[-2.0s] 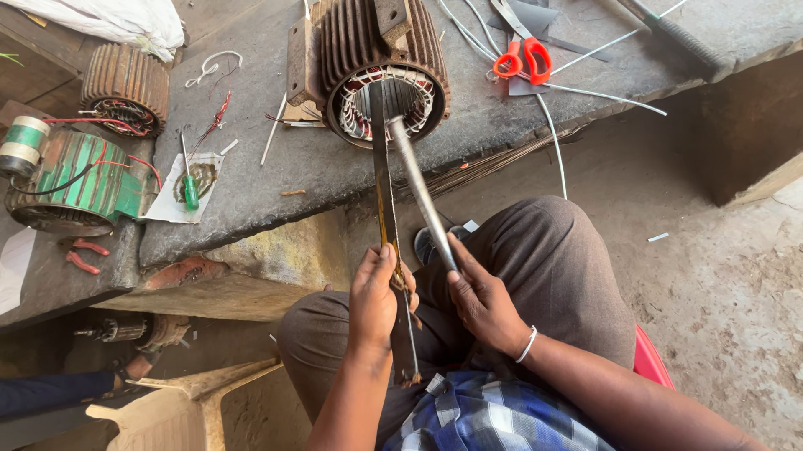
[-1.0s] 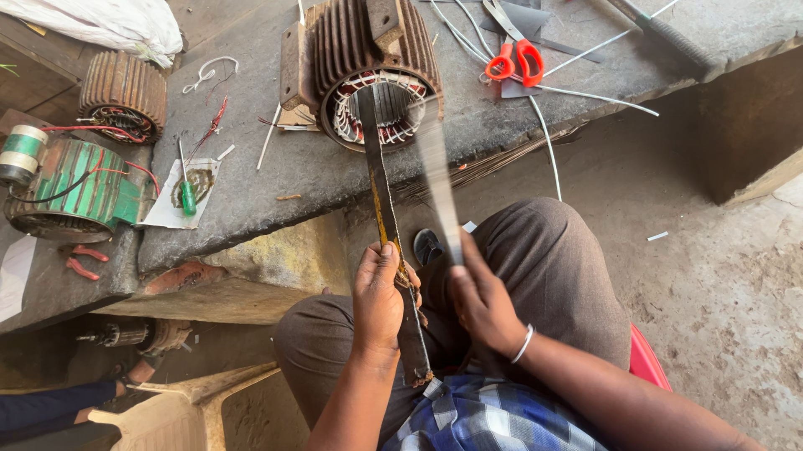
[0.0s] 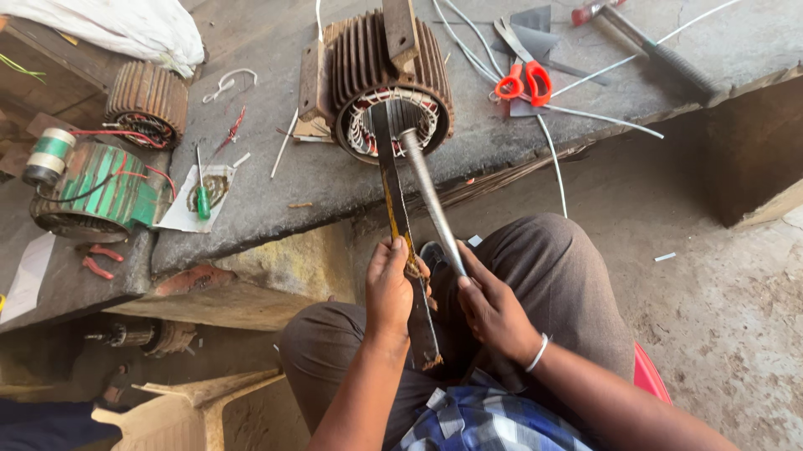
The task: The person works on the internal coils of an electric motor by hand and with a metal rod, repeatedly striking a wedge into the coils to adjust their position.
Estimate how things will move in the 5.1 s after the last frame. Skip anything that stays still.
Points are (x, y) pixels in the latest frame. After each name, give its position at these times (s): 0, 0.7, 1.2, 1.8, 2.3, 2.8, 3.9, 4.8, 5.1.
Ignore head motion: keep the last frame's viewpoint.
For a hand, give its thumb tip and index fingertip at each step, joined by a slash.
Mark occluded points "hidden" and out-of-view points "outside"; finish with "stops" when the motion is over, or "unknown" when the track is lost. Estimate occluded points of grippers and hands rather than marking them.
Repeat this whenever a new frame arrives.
flat black and yellow metal blade: (401, 233) (403, 258) (393, 258) (403, 284) (378, 299) (342, 302) (400, 252) (395, 244) (395, 241)
steel rod with flared head: (449, 246) (456, 244) (454, 240) (471, 234) (450, 241) (416, 249) (455, 257) (438, 258) (436, 257)
left hand: (396, 237)/(409, 245) (399, 286)/(411, 292) (392, 282)/(406, 288) (407, 301)/(414, 302) (381, 331)/(392, 332) (368, 315)/(376, 301) (402, 270)/(413, 273) (391, 257)/(404, 259) (394, 259)/(405, 262)
right hand: (463, 284)/(461, 243) (457, 284)/(461, 243) (461, 282)/(463, 241) (466, 279)/(464, 270) (455, 278)/(452, 250) (418, 296)/(421, 287) (456, 297)/(463, 256) (449, 291)/(444, 256) (448, 297)/(448, 260)

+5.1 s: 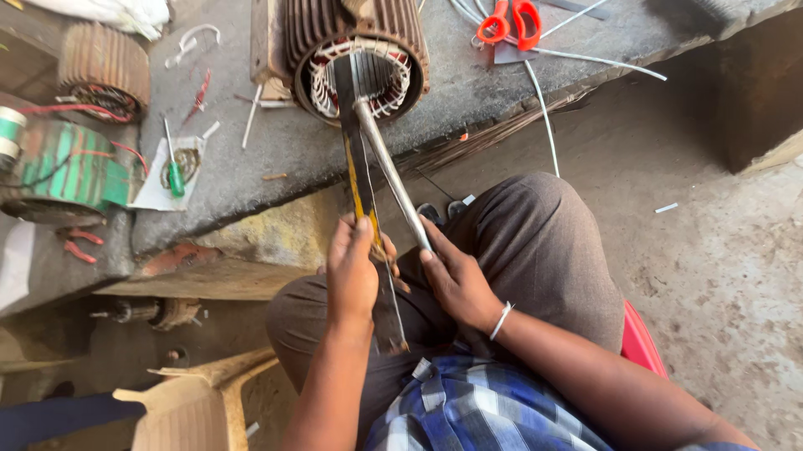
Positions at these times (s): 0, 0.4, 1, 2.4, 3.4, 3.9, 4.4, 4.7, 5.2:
flat black and yellow metal blade: (364, 203) (365, 227) (356, 234) (365, 213) (374, 216) (361, 223) (356, 234) (367, 214) (368, 198)
steel rod with flared head: (412, 219) (421, 219) (405, 233) (424, 191) (429, 206) (406, 220) (406, 218) (423, 212) (413, 216)
left hand: (363, 223)/(376, 225) (366, 254)/(377, 251) (351, 258)/(364, 257) (360, 249)/(371, 245) (371, 247)/(380, 247) (356, 263)/(367, 262) (351, 278)/(361, 273) (359, 243)/(370, 241) (360, 218)/(367, 218)
right hand: (425, 260)/(425, 221) (429, 260)/(431, 222) (418, 269)/(418, 231) (431, 224)/(418, 230) (423, 236)/(418, 246) (411, 243)/(414, 256) (411, 244)/(416, 260) (423, 240)/(423, 254) (416, 242)/(420, 257)

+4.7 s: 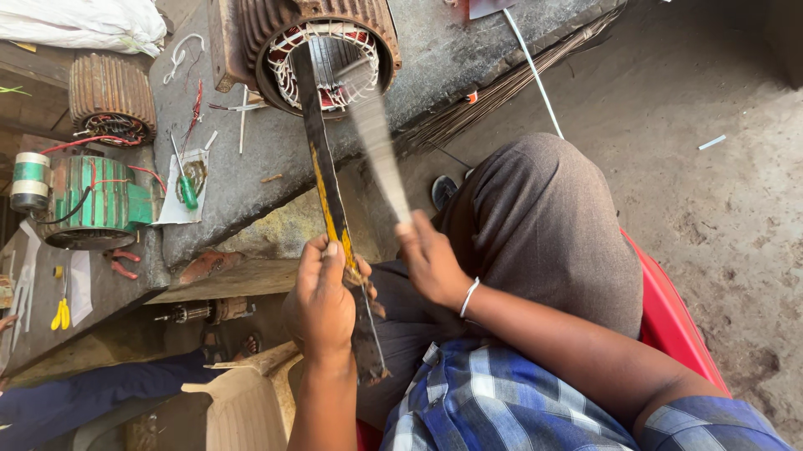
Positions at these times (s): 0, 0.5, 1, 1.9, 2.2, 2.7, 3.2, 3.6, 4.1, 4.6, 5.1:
flat black and yellow metal blade: (334, 215) (333, 199) (340, 199) (344, 196) (345, 194) (341, 202) (343, 228) (336, 201) (340, 203) (335, 213) (331, 221)
steel rod with flared head: (395, 200) (387, 206) (400, 194) (398, 199) (407, 191) (406, 191) (391, 206) (402, 188) (397, 191) (402, 186) (405, 188)
left hand: (331, 245)/(344, 241) (328, 221)/(337, 218) (341, 224)/(347, 220) (345, 221)/(351, 216) (345, 219)/(353, 215) (341, 233)/(347, 227) (344, 277)/(349, 268) (339, 237)/(345, 231) (341, 237)/(348, 230) (337, 249)/(343, 239) (338, 266)/(343, 257)

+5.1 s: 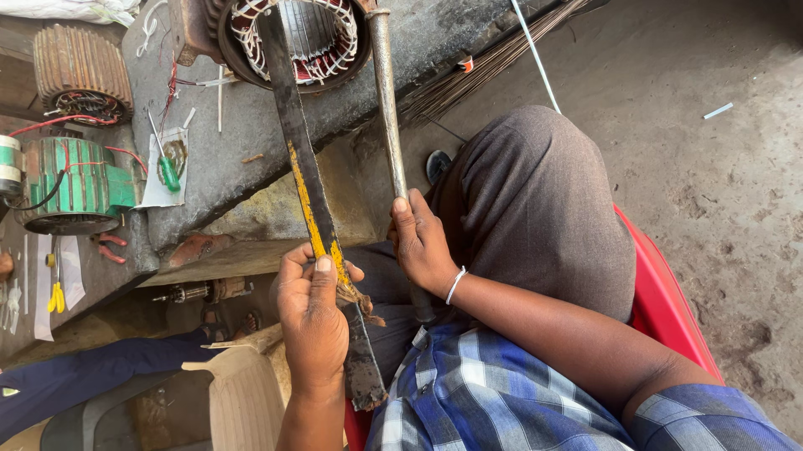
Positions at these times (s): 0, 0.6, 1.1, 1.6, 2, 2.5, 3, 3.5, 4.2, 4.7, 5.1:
flat black and yellow metal blade: (315, 209) (314, 215) (322, 193) (322, 183) (316, 193) (318, 206) (311, 174) (304, 168) (310, 204) (356, 142) (343, 142)
steel rod with flared head: (397, 169) (386, 173) (377, 183) (393, 173) (381, 178) (366, 192) (377, 172) (370, 187) (444, 64) (386, 16) (385, 18)
left hand: (324, 258)/(330, 248) (324, 266)/(327, 256) (346, 244)/(331, 233) (343, 228)/(330, 220) (336, 245)/(328, 236) (334, 261)/(329, 249) (325, 216)/(318, 205) (314, 192)/(307, 182) (317, 226)/(322, 217) (366, 155)/(385, 151) (351, 156)/(372, 152)
right hand: (398, 202)/(397, 222) (386, 201)/(387, 222) (380, 211)/(384, 229) (391, 206)/(390, 224) (383, 212)/(382, 227) (377, 217)/(380, 234) (377, 211)/(378, 224) (374, 219)/(375, 235) (451, 119)/(431, 150) (407, 47)/outside (418, 49)/(361, 21)

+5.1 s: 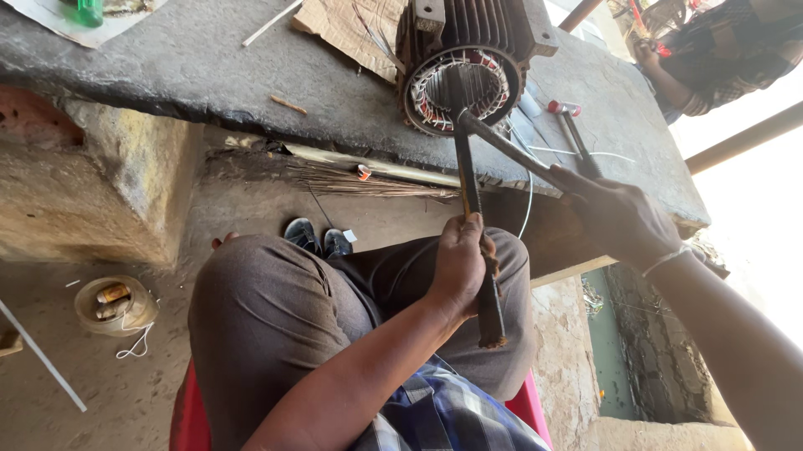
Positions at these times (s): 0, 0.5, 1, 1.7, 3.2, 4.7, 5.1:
steel rod with flared head: (571, 184) (590, 166) (564, 188) (581, 167) (580, 156) (594, 171) (593, 161)
left hand: (474, 215)/(483, 223) (472, 211)/(481, 221) (466, 201)/(477, 213) (489, 210)/(494, 219) (484, 213)/(498, 221) (474, 209)/(492, 211) (475, 206)/(489, 208)
right hand: (569, 209)/(556, 171) (578, 196)/(573, 150) (553, 205)/(535, 169) (581, 189)/(576, 152) (579, 178)/(569, 145) (600, 188)/(572, 155) (584, 175)/(559, 142)

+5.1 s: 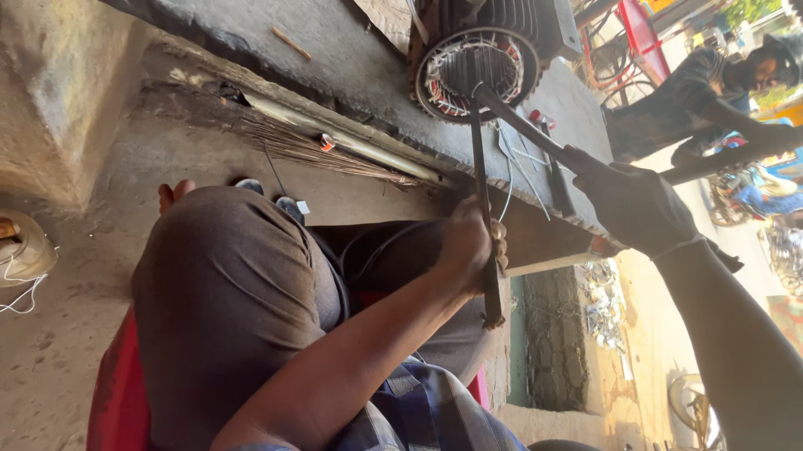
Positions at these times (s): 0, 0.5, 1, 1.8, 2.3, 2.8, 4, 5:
steel rod with flared head: (596, 175) (604, 148) (591, 166) (632, 134) (626, 135) (603, 168) (614, 147) (638, 127)
left hand: (475, 199)/(490, 204) (475, 205)/(488, 213) (480, 207)/(491, 215) (494, 210)/(497, 209) (492, 207)/(499, 199) (488, 202)/(502, 216) (477, 213)/(493, 204) (477, 200)/(497, 201)
right hand: (584, 187)/(568, 151) (593, 167)/(588, 137) (584, 183)/(569, 158) (642, 163)/(625, 156) (626, 168)/(610, 157) (609, 180)/(597, 169) (607, 171)/(599, 148) (638, 155)/(630, 125)

